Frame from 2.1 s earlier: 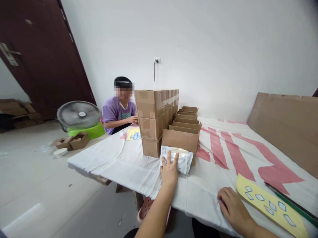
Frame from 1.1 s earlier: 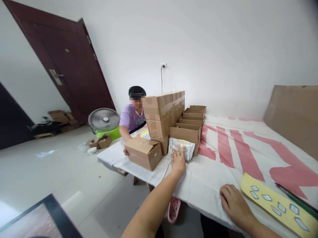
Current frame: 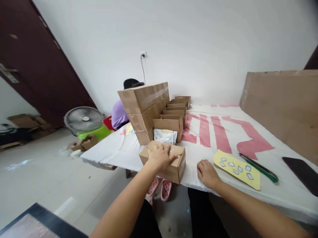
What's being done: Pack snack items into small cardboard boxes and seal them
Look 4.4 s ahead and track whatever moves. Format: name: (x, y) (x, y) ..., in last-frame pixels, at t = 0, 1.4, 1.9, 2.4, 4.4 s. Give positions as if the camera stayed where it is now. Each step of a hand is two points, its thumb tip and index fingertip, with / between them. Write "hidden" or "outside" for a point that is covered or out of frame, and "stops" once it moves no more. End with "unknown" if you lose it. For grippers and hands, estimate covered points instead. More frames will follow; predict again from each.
small taped cardboard box: (165, 162) (183, 164) stops
green utility knife: (259, 168) (215, 136) (169, 146) (179, 149) (252, 161)
right hand: (199, 169)/(198, 170) (222, 137)/(216, 133) (175, 142)/(174, 142) (185, 143)/(183, 144) (262, 164)/(254, 163)

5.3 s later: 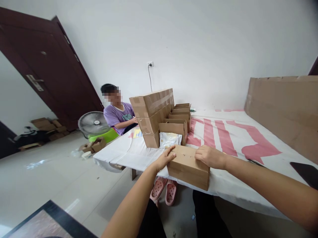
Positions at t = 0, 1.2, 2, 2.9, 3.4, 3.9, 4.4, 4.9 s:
right hand: (197, 158)/(198, 161) (200, 155)/(196, 158) (215, 157)/(214, 156) (235, 189)/(236, 192) (227, 182)/(225, 180) (209, 173)/(211, 166) (210, 170)/(212, 166) (214, 171)/(216, 173)

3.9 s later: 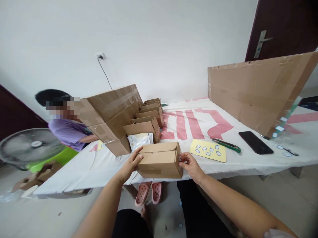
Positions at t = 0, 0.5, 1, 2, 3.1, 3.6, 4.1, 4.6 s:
small taped cardboard box: (159, 161) (159, 162) (159, 162) (160, 162) (176, 157) (173, 159) (171, 160) (170, 161)
small blue-edged sticker: (180, 159) (181, 159) (182, 162) (215, 154) hidden hidden hidden hidden
small blue-edged sticker: hidden hidden hidden hidden (160, 150) (154, 157) stops
left hand: (143, 153)/(143, 148) (143, 154)/(143, 148) (143, 154)/(143, 148) (143, 154)/(143, 148) (144, 167)/(145, 166) (148, 163)/(149, 158) (146, 165)/(146, 160) (149, 159)/(147, 160)
right hand: (179, 163)/(180, 157) (179, 160)/(181, 156) (182, 161)/(185, 162) (215, 156)/(214, 155) (187, 161)/(182, 144) (184, 163)/(178, 146) (183, 164)/(175, 147) (182, 164)/(174, 148)

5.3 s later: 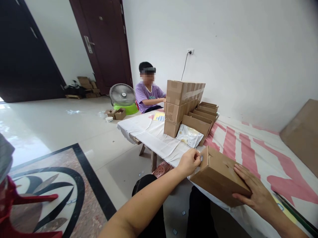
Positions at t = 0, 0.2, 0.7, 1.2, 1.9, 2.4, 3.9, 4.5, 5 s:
small taped cardboard box: (220, 177) (220, 176) (220, 176) (220, 176) (219, 175) (218, 175) (212, 176) (220, 176) (220, 176)
small blue-edged sticker: (201, 159) (201, 159) (200, 159) (198, 157) (198, 155) (199, 155) hidden (217, 207) (229, 218)
left hand: (199, 158)/(200, 159) (199, 158)/(203, 156) (197, 161)/(197, 160) (202, 165)/(197, 157) (202, 163)/(196, 156) (200, 164)/(195, 156) (189, 161)/(184, 153) (213, 220)/(219, 219) (226, 235)/(229, 222)
right hand: (233, 191)/(234, 168) (233, 190)/(234, 168) (233, 190)/(234, 168) (233, 190)/(234, 168) (232, 190)/(233, 168) (230, 190)/(231, 168) (224, 188)/(221, 166) (227, 213)/(226, 215) (237, 232)/(238, 220)

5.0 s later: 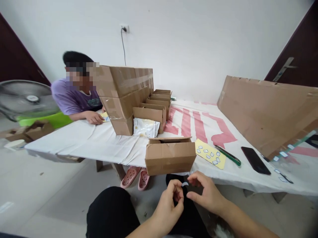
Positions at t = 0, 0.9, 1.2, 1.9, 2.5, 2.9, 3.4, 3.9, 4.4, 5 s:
small taped cardboard box: (170, 156) (170, 156) (171, 157) (175, 154) (176, 154) (175, 154) (175, 154) (177, 155) stops
small blue-edged sticker: (185, 184) (223, 160) hidden hidden hidden hidden hidden hidden hidden hidden
left hand: (182, 200)/(183, 188) (154, 186)/(153, 185) (152, 172)/(146, 160) (157, 159)/(157, 152) (155, 156)/(157, 153) (155, 153)/(157, 153) (149, 154)/(152, 153) (163, 164)/(161, 149) (160, 169)/(167, 170) (157, 161)/(156, 160)
right hand: (188, 193)/(189, 183) (223, 162)/(223, 163) (197, 148)/(198, 136) (175, 161)/(171, 144) (175, 161)/(171, 144) (175, 161)/(171, 144) (174, 161)/(171, 144) (183, 153)/(187, 133) (184, 154)/(181, 153) (194, 150)/(189, 148)

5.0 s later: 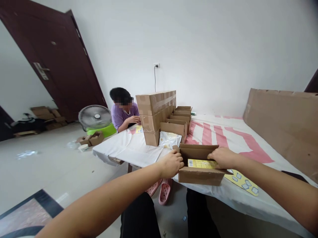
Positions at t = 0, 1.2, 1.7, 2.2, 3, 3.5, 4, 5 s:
small taped cardboard box: (200, 167) (176, 150) (176, 150) (176, 150) (166, 147) (168, 145) (168, 143) hidden
yellow snack box: (202, 164) (191, 114) (185, 115) (207, 141) (180, 163) stops
left hand: (181, 170)/(180, 169) (176, 118)/(173, 110) (181, 114)/(178, 116) (163, 138)/(160, 131) (164, 163)/(164, 158) (165, 158)/(164, 156) (169, 153)/(165, 152) unknown
right hand: (217, 165)/(211, 162) (196, 113)/(199, 109) (187, 119)/(190, 115) (213, 146)/(207, 143) (186, 170)/(189, 163) stops

